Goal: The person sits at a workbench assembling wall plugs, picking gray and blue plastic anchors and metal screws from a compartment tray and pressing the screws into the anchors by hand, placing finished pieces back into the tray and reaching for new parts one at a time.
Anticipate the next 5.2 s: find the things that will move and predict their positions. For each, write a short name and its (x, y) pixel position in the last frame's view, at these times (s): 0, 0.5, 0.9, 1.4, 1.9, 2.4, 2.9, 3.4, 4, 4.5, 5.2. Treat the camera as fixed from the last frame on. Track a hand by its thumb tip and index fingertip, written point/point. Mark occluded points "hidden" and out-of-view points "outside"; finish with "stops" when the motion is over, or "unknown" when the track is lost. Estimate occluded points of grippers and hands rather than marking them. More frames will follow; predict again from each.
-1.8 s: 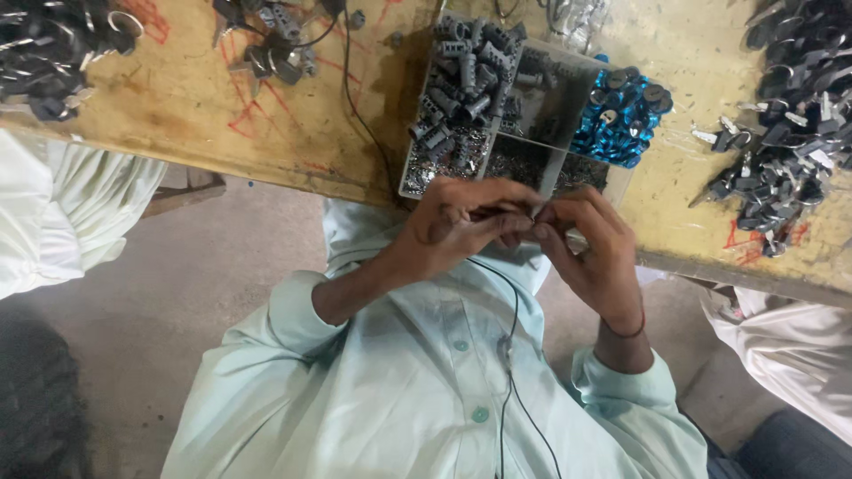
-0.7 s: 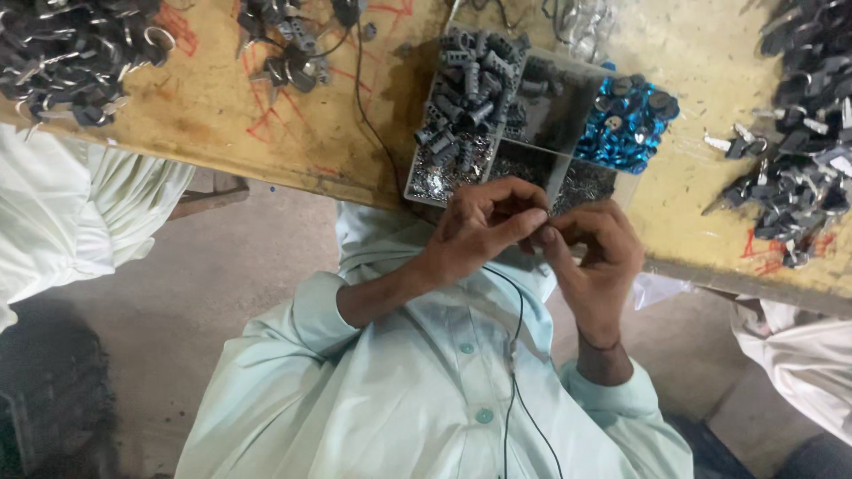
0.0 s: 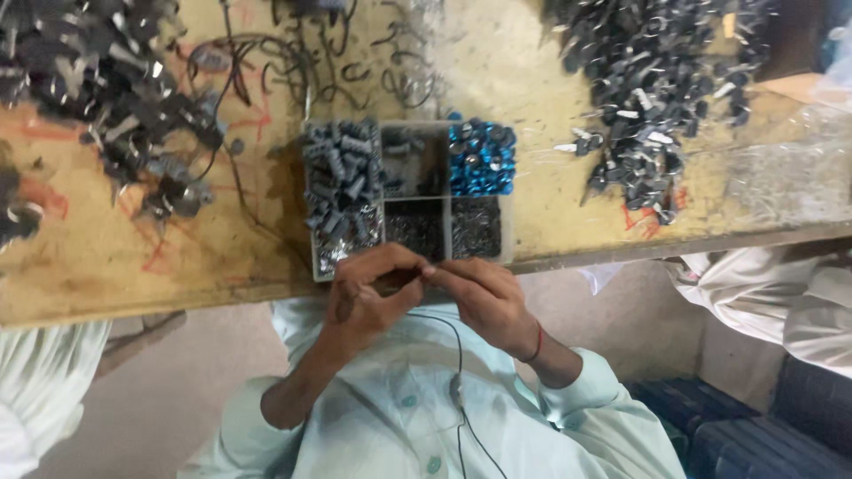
gray plastic cylinder: hidden hidden hidden (432, 256) (414, 248) (418, 268) (411, 261) (417, 254) (424, 262) (428, 275) (398, 319)
left hand: (427, 281)/(427, 269) (413, 271)/(417, 269) (419, 274)/(421, 269) (408, 276)/(414, 274) (407, 258)/(407, 258) (410, 275)/(405, 278) (407, 265)/(405, 258) (412, 265)/(411, 246) (423, 268)/(423, 257) (421, 290)/(423, 274) (390, 324)/(392, 300)
right hand: (449, 281)/(439, 269) (468, 196)/(462, 180) (406, 155)/(400, 141) (442, 269)/(432, 230) (453, 264)/(427, 240) (456, 279)/(430, 262) (447, 283)/(425, 257) (463, 248)/(460, 227) (479, 188)/(485, 181) (485, 189)/(490, 174) (486, 181)/(494, 167)

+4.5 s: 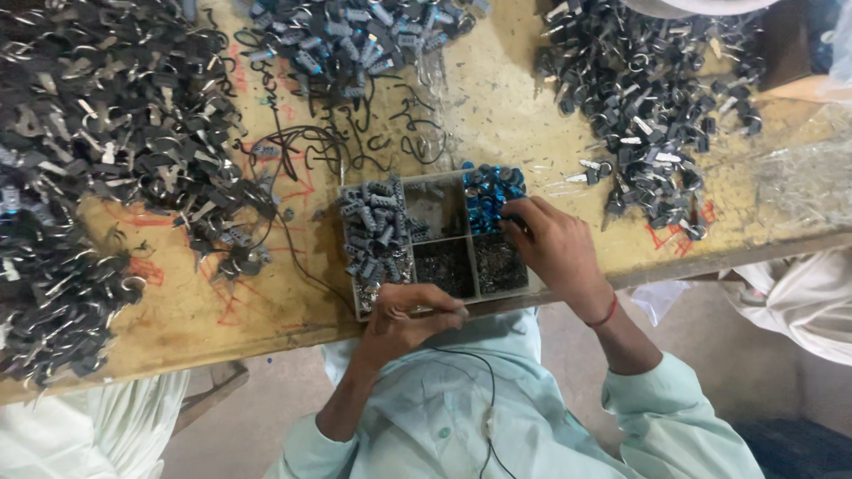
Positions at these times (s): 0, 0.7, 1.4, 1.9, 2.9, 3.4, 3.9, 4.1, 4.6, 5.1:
gray plastic cylinder: (461, 313) (432, 354) (461, 296) (466, 311) (450, 291) (461, 309) (460, 313) (475, 297) (514, 258) (552, 219)
shiny blue cap: hidden (500, 209) (521, 264) (500, 273) (457, 290) (467, 312) (464, 316) (480, 299) (519, 256) (558, 213)
pair of black-headed keys on a ring: (594, 172) (594, 172) (594, 172) (594, 172) (610, 164) (486, 295) (483, 303) (467, 343) (610, 208) (540, 240)
left hand: (455, 327)/(455, 312) (425, 359)/(425, 335) (446, 317)/(458, 301) (454, 340)/(458, 325) (455, 296)/(456, 278) (453, 319)/(465, 296) (444, 322)/(462, 298) (464, 343)/(468, 328) (432, 319)/(427, 288) (393, 301)/(385, 300)
right hand: (506, 227)/(509, 214) (505, 220)/(510, 207) (529, 278)/(522, 255) (479, 309)/(485, 310) (593, 179)/(598, 175) (490, 310)/(484, 283) (498, 318)/(478, 282) (489, 342)/(458, 305) (577, 248)/(586, 195) (447, 285)/(443, 276)

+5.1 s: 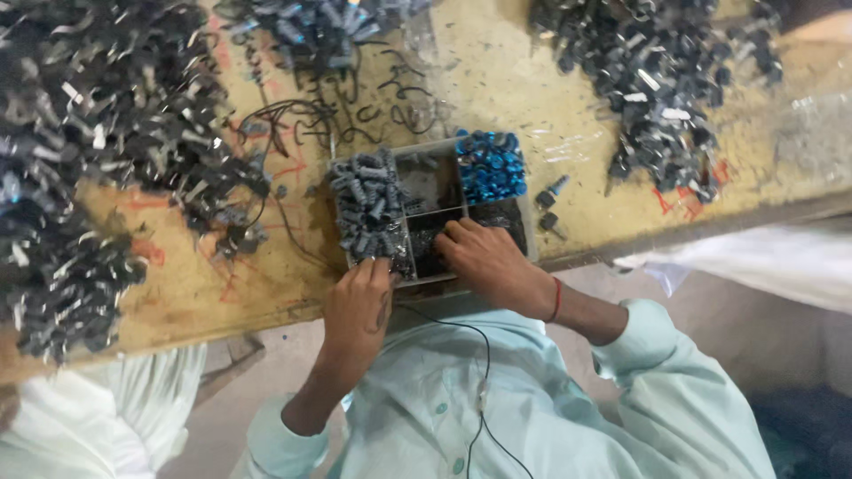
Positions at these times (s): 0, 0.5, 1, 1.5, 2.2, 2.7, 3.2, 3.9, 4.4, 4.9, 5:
left hand: (394, 276)/(386, 275) (414, 268)/(403, 249) (444, 227)/(444, 215) (455, 233)/(461, 219) (438, 260)/(441, 246) (437, 261)/(440, 247) (436, 265)/(442, 254) (434, 264)/(437, 249) (435, 269)/(437, 267) (450, 272)/(448, 266) (455, 272)/(451, 267)
right hand: (448, 258)/(443, 249) (452, 238)/(457, 227) (471, 201)/(466, 201) (467, 221)/(456, 229) (459, 254)/(457, 248) (463, 241)/(459, 236) (453, 256)/(447, 267) (454, 259)/(455, 254) (494, 252)/(496, 239) (510, 238)/(510, 230) (503, 247)/(504, 243)

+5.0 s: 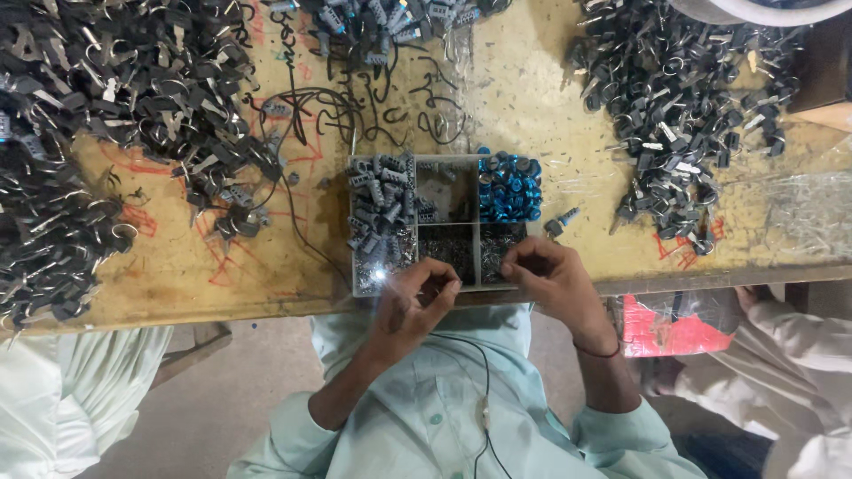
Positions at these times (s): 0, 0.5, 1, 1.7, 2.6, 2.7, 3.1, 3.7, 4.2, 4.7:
gray plastic cylinder: hidden hidden hidden hidden hidden (479, 267) (457, 285) (466, 290) (471, 295) (462, 285)
left hand: (454, 288)/(450, 282) (462, 293)/(463, 287) (459, 298)/(459, 290) (457, 323)/(457, 312) (452, 295)/(458, 291) (448, 295)/(458, 295) (454, 297)/(449, 299) (460, 312)/(459, 293) (466, 305)/(468, 291) (458, 289)/(459, 278)
right hand: (504, 271)/(506, 267) (480, 296)/(482, 294) (471, 304)/(479, 297) (469, 329)/(475, 319) (477, 280)/(463, 255) (474, 284)/(466, 256) (488, 295)/(465, 281) (475, 309)/(470, 283) (585, 207)/(587, 194) (590, 180)/(589, 162)

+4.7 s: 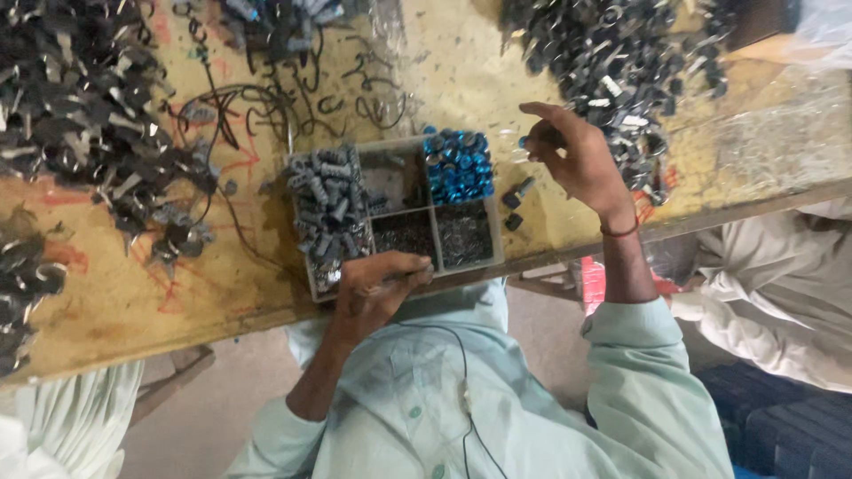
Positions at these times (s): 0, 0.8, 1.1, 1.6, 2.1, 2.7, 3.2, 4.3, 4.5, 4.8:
gray plastic cylinder: (523, 186) (523, 186) (523, 186) (523, 186) (523, 186) (523, 186) (519, 190) (430, 286) (421, 284) (415, 294)
shiny blue cap: (530, 180) (530, 180) (530, 180) (530, 180) (530, 180) (530, 180) (521, 182) (427, 282) (418, 278) (418, 290)
pair of black-headed keys on a ring: (513, 210) (513, 210) (513, 210) (513, 210) (513, 210) (513, 210) (516, 218) (441, 302) (434, 303) (425, 312)
gray plastic cylinder: (427, 270) (413, 272) (412, 270) (443, 290) (437, 305) (335, 331) (420, 302) (427, 309) (424, 312) hidden
shiny blue cap: (524, 142) (696, 92) (658, 122) (448, 288) (409, 304) (342, 332) (428, 304) (433, 309) (429, 315) (440, 314)
left hand: (424, 274)/(423, 263) (403, 290)/(413, 277) (406, 285)/(410, 272) (430, 318)/(436, 307) (438, 310)/(439, 278) (333, 333)/(344, 311) (422, 314)/(425, 293) (431, 319)/(422, 302) (426, 322)/(415, 306) (429, 330)/(421, 314)
right hand: (542, 145)/(538, 126) (685, 99)/(682, 100) (647, 142)/(662, 123) (458, 285)/(454, 282) (447, 295)/(452, 282) (519, 211)/(536, 203) (509, 224)/(520, 210) (457, 312)/(459, 289) (458, 319)/(453, 300) (453, 326)/(448, 305)

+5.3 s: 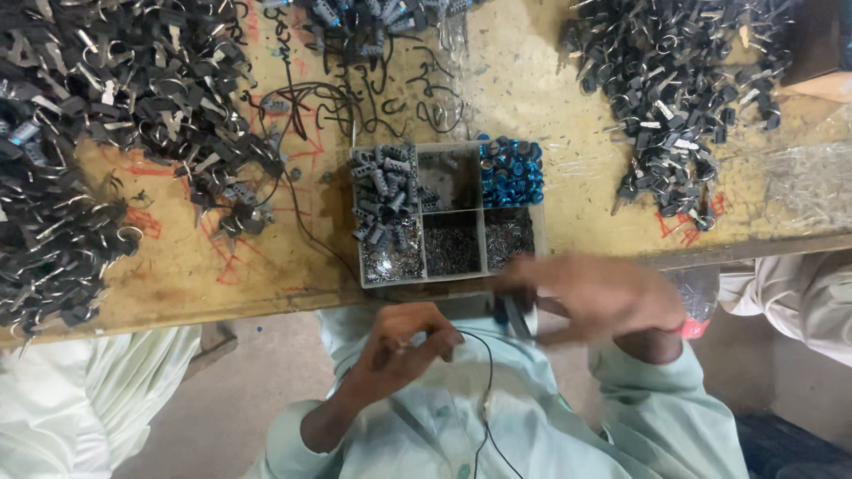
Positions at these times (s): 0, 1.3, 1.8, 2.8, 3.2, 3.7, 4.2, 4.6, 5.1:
left hand: (458, 337)/(453, 341) (403, 275)/(396, 272) (394, 274)/(399, 261) (452, 262)/(461, 253) (456, 269)/(459, 257) (447, 273)/(450, 268) (453, 278)/(454, 273) (461, 278)/(460, 274) (456, 272)/(463, 268)
right hand: (526, 350)/(473, 291) (473, 259)/(465, 240) (454, 252)/(455, 241) (474, 257)/(462, 261) (470, 260)/(461, 260) (470, 261)/(471, 246) (511, 245)/(514, 237) (507, 248)/(507, 243) (476, 274)/(477, 270)

